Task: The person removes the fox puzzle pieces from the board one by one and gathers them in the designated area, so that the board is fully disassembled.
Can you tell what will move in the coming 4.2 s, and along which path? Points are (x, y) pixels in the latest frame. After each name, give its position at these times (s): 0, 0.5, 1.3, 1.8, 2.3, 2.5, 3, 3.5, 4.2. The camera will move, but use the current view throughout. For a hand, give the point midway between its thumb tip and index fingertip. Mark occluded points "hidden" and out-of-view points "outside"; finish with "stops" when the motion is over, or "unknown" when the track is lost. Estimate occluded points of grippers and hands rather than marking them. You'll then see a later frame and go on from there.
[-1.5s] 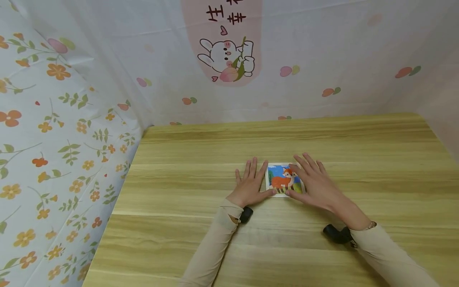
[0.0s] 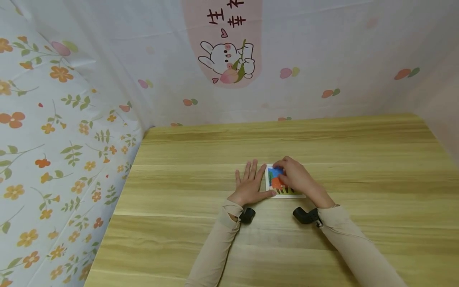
blue sky and treetop puzzle piece: (273, 171) (273, 171) (274, 171) (273, 171) (277, 168) (283, 167) (301, 166) (307, 169) (306, 170)
right hand: (280, 172) (280, 172) (280, 171) (278, 171) (281, 169) (288, 168) (307, 166) (314, 169) (311, 170)

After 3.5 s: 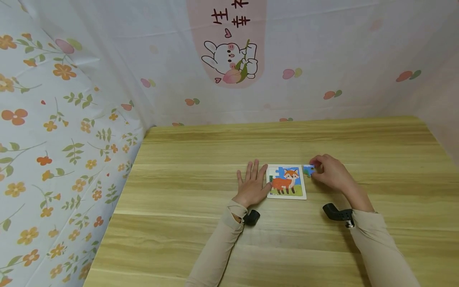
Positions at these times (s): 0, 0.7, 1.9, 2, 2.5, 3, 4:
right hand: (316, 170) (313, 171) (306, 167) (304, 169) (293, 174) stops

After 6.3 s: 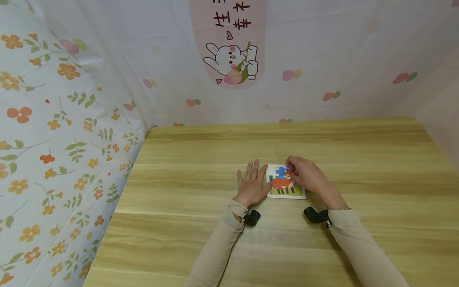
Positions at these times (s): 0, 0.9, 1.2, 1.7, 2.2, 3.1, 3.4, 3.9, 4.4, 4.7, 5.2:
blue sky and fox ear puzzle piece: (283, 171) (283, 171) (283, 171) (283, 171) (284, 171) (306, 165) (313, 166) (322, 168) (322, 170) stops
right hand: (291, 171) (291, 171) (291, 171) (291, 171) (292, 170) (317, 166) (324, 166) (332, 168) (331, 172) stops

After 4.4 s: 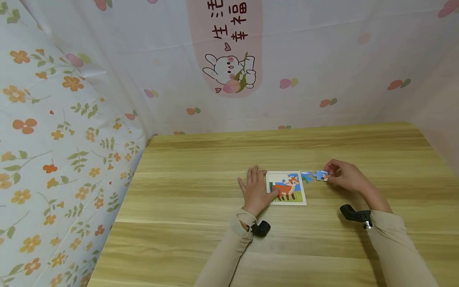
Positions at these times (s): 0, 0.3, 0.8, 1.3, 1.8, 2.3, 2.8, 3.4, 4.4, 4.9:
right hand: (330, 177) (329, 178) (329, 178) (329, 177) (329, 175) (322, 170) (307, 177) (298, 181) stops

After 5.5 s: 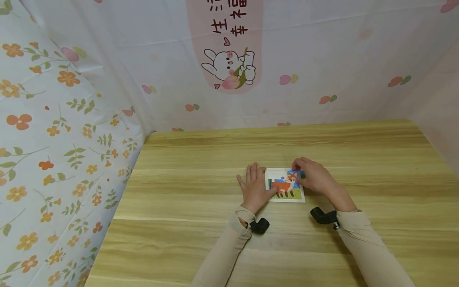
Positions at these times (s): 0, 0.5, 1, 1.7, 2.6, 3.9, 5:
fox face puzzle piece: (293, 175) (294, 175) (300, 172) (329, 169) (336, 173) stops
right hand: (298, 176) (299, 176) (306, 173) (336, 169) (341, 174) (335, 169) (284, 186)

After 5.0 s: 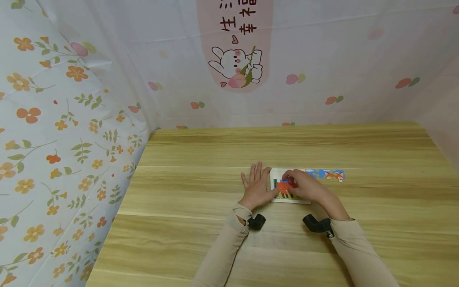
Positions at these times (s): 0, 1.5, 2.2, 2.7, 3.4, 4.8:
fox rump and tree puzzle piece: (279, 185) (279, 185) (279, 185) (279, 184) (304, 179) (315, 185)
right hand: (288, 185) (289, 186) (289, 185) (287, 184) (312, 179) (321, 187)

